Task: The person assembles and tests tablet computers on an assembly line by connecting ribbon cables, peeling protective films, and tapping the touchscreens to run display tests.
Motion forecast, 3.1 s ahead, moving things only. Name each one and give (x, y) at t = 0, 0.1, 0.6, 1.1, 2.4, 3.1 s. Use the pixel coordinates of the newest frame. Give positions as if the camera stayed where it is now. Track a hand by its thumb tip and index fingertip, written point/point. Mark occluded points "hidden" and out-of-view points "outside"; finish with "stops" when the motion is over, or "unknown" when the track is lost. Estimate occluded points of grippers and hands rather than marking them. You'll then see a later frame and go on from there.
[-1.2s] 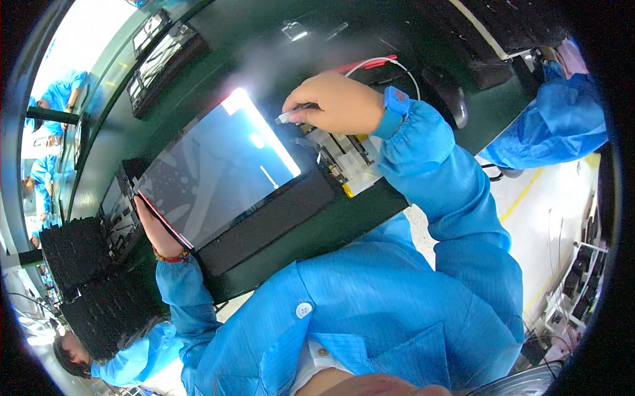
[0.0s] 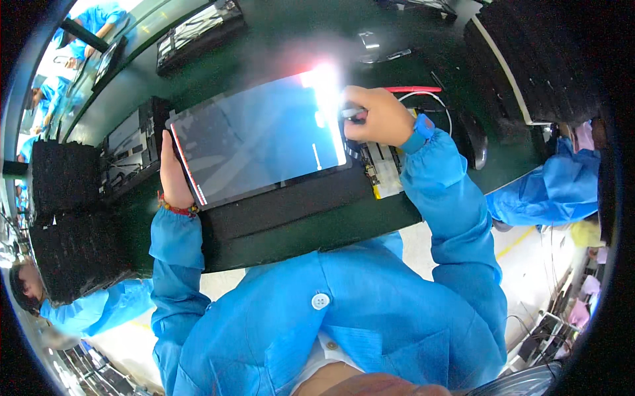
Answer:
white charging cable: (431, 94) (431, 94) (435, 94) (437, 95) (425, 93) (398, 73)
left hand: (166, 132)/(198, 119) (167, 131)/(199, 118) (163, 134)/(194, 122) (159, 134)/(184, 119) (169, 131)/(196, 120) (169, 131)/(198, 122)
right hand: (345, 128)/(344, 109) (343, 127)/(345, 109) (349, 107)/(345, 100) (340, 112)/(336, 112) (350, 118)/(340, 105) (389, 115)/(387, 110)

